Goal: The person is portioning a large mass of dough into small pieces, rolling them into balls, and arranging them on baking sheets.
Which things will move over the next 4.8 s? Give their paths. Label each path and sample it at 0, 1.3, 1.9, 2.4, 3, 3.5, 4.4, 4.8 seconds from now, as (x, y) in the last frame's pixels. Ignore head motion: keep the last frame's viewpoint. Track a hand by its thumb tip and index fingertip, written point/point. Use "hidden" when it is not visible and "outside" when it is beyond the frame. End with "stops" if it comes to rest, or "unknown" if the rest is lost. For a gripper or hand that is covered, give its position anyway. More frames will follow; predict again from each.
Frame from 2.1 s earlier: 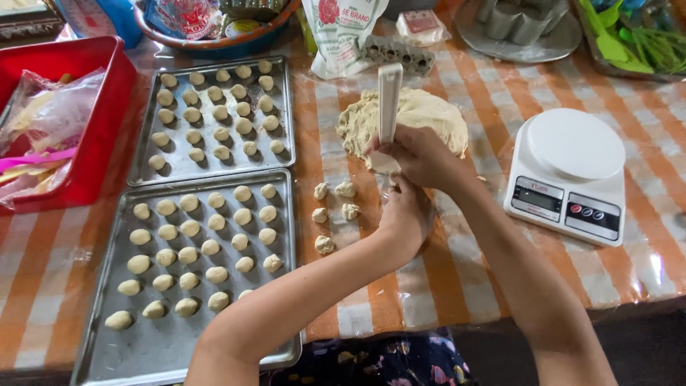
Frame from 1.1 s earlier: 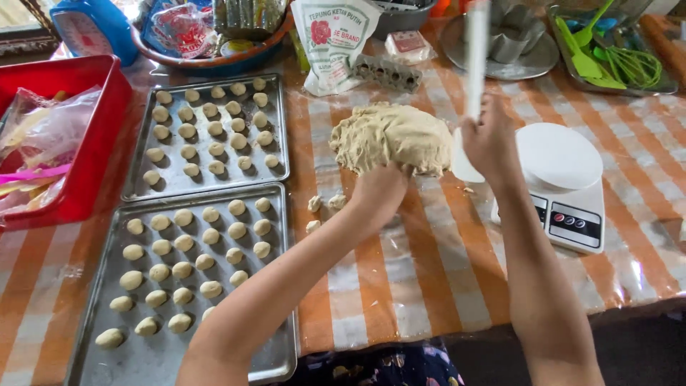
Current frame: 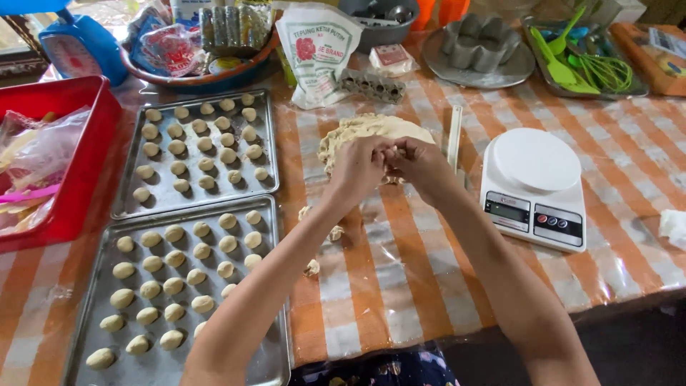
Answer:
white plastic spatula: (454, 145) (454, 145) (454, 145) (454, 145) (441, 149) (455, 97) (417, 118) (446, 95)
small dough piece: (388, 154) (336, 264) stops
left hand: (381, 157)/(393, 146) (301, 178)/(309, 185) (316, 184)/(318, 178) (329, 179)/(327, 169) (376, 181)/(378, 175) (377, 220)/(384, 211) (369, 191)/(369, 188) (375, 194)/(374, 198)
right hand: (386, 152)/(380, 148) (591, 133)/(571, 118) (381, 220)/(372, 209) (379, 199)/(373, 194) (446, 167)/(451, 142) (424, 126)/(429, 106) (416, 159)/(408, 140) (410, 144)/(410, 127)

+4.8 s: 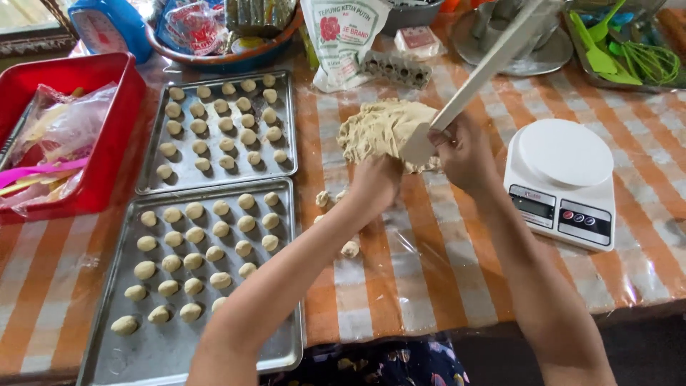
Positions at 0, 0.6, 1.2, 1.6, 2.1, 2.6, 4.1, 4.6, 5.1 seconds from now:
white plastic spatula: (475, 80) (459, 94) (451, 94) (460, 104) (410, 107) (481, 129) stops
left hand: (391, 182)/(390, 186) (383, 183)/(383, 190) (368, 175)/(368, 181) (365, 178)/(365, 178) (382, 180)/(382, 159) (404, 161)/(411, 136) (319, 157)/(328, 166) (329, 152)/(331, 150) (386, 167)/(378, 157)
right hand: (431, 132)/(433, 114) (408, 140)/(410, 130) (414, 140)/(419, 115) (419, 139)/(435, 118) (414, 159)/(419, 130) (441, 135)/(431, 128) (555, 144)/(557, 139) (326, 295)/(322, 291) (473, 147)/(476, 140)

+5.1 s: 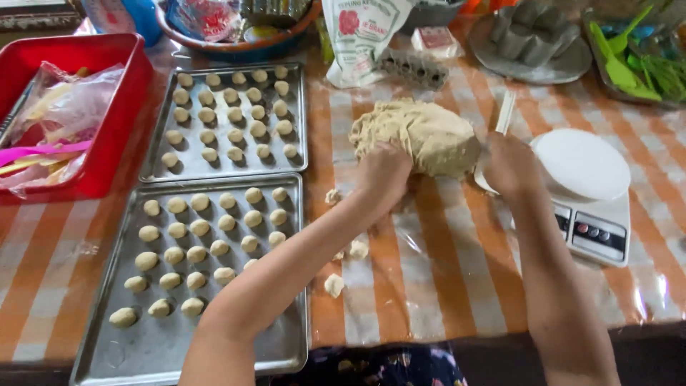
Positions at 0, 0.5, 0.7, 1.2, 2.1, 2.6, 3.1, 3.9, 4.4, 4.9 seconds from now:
white plastic spatula: (502, 129) (496, 129) (528, 95) (450, 120) (413, 132) (506, 102) (493, 140) stops
small dough piece: hidden hidden hidden hidden hidden hidden (425, 147) (579, 132) (577, 145) (575, 157)
left hand: (399, 168)/(392, 157) (392, 189)/(390, 189) (386, 208)/(388, 202) (402, 218)/(401, 202) (401, 231)/(404, 212) (392, 198)/(405, 189) (414, 169)/(415, 151) (335, 147)/(341, 154) (338, 166)/(341, 165) (336, 159)/(341, 163)
right hand: (489, 153)/(491, 146) (485, 147)/(503, 125) (503, 113)/(506, 109) (407, 156)/(402, 154) (393, 165)/(389, 164) (490, 136)/(504, 109) (443, 137)/(432, 126) (563, 131)/(577, 130) (569, 153)/(568, 140) (642, 133)/(632, 132)

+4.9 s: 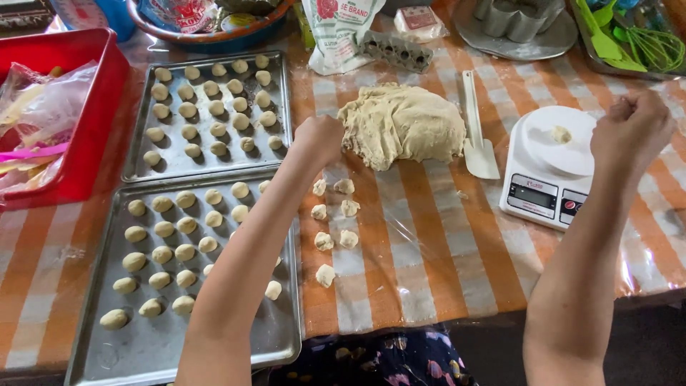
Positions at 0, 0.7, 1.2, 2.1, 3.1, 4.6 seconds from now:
white plastic spatula: (474, 125) (474, 125) (474, 125) (465, 114) (452, 89) (432, 86)
small dough piece: (561, 134) (446, 208) (345, 274) stops
left hand: (322, 149)/(327, 153) (327, 147)/(333, 149) (330, 151)/(328, 142) (371, 170)/(373, 176) (375, 170)/(374, 167) (375, 172)/(370, 163)
right hand: (625, 106)/(616, 106) (452, 171)/(446, 150) (356, 287)/(346, 273) (463, 146)/(473, 126) (407, 126)/(409, 121) (411, 135)/(413, 139)

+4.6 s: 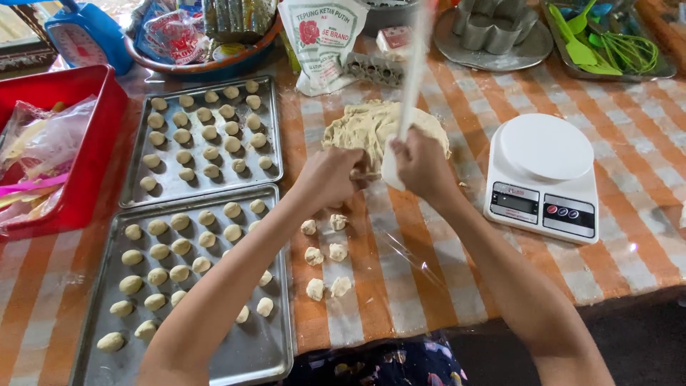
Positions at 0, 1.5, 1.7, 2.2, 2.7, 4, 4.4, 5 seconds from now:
white plastic spatula: (408, 102) (367, 109) (467, 85) (456, 131) stops
small dough piece: hidden hidden hidden hidden hidden (544, 133) (397, 178) hidden
left hand: (363, 186)/(358, 177) (354, 176)/(352, 178) (347, 162)/(345, 156) (392, 145)/(389, 130) (314, 154)/(323, 143) (315, 169)/(320, 175) (319, 167)/(326, 164) (321, 161)/(322, 162)
right hand: (394, 149)/(397, 152) (357, 163)/(370, 149) (434, 138)/(459, 106) (393, 152)/(383, 122) (564, 95)/(566, 114) (561, 124)/(560, 104) (409, 192)/(394, 177) (371, 192)/(360, 188)

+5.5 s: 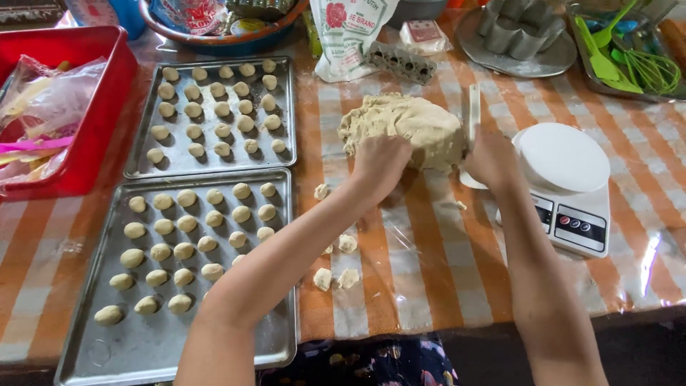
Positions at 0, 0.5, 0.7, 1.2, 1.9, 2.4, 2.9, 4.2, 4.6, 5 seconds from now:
white plastic spatula: (474, 131) (506, 79) (479, 84) (425, 111) (420, 118) (492, 98) (481, 140) stops
small dough piece: hidden hidden hidden hidden hidden (425, 149) hidden (572, 162) (554, 158) (535, 154)
left hand: (398, 165)/(393, 162) (406, 168)/(409, 174) (418, 197)/(420, 199) (431, 206)/(426, 199) (438, 218)/(435, 212) (420, 157)/(424, 142) (419, 139)/(418, 129) (330, 154)/(336, 152) (331, 150)/(338, 149) (333, 148)/(339, 146)
right hand: (466, 155)/(477, 136) (488, 107)/(497, 98) (448, 118)/(463, 105) (403, 145)/(396, 138) (398, 155)/(391, 152) (478, 132)/(493, 107) (420, 151)/(418, 111) (596, 145)/(575, 131) (572, 158)/(572, 152) (529, 161)/(523, 150)

